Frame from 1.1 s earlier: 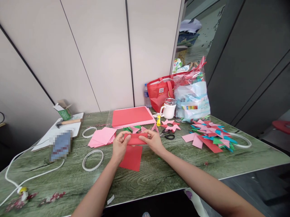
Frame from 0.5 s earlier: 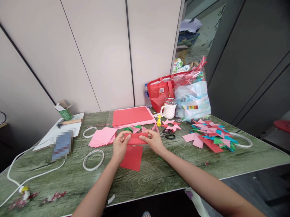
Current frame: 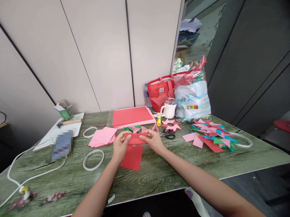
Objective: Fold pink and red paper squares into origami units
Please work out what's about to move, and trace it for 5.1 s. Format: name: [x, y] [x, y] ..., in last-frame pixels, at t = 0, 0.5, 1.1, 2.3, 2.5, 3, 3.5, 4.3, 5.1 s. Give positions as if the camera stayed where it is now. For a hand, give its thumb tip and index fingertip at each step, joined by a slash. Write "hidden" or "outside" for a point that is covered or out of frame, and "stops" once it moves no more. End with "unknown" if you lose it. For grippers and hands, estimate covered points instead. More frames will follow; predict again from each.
left hand: [132, 135]/[131, 133] [134, 137]/[134, 134] [135, 137]/[134, 138] [138, 140]/[137, 139] [138, 140]/[136, 140] [136, 138]/[136, 139] [136, 137]/[135, 130] [138, 141]/[142, 139] [135, 138]/[137, 133]

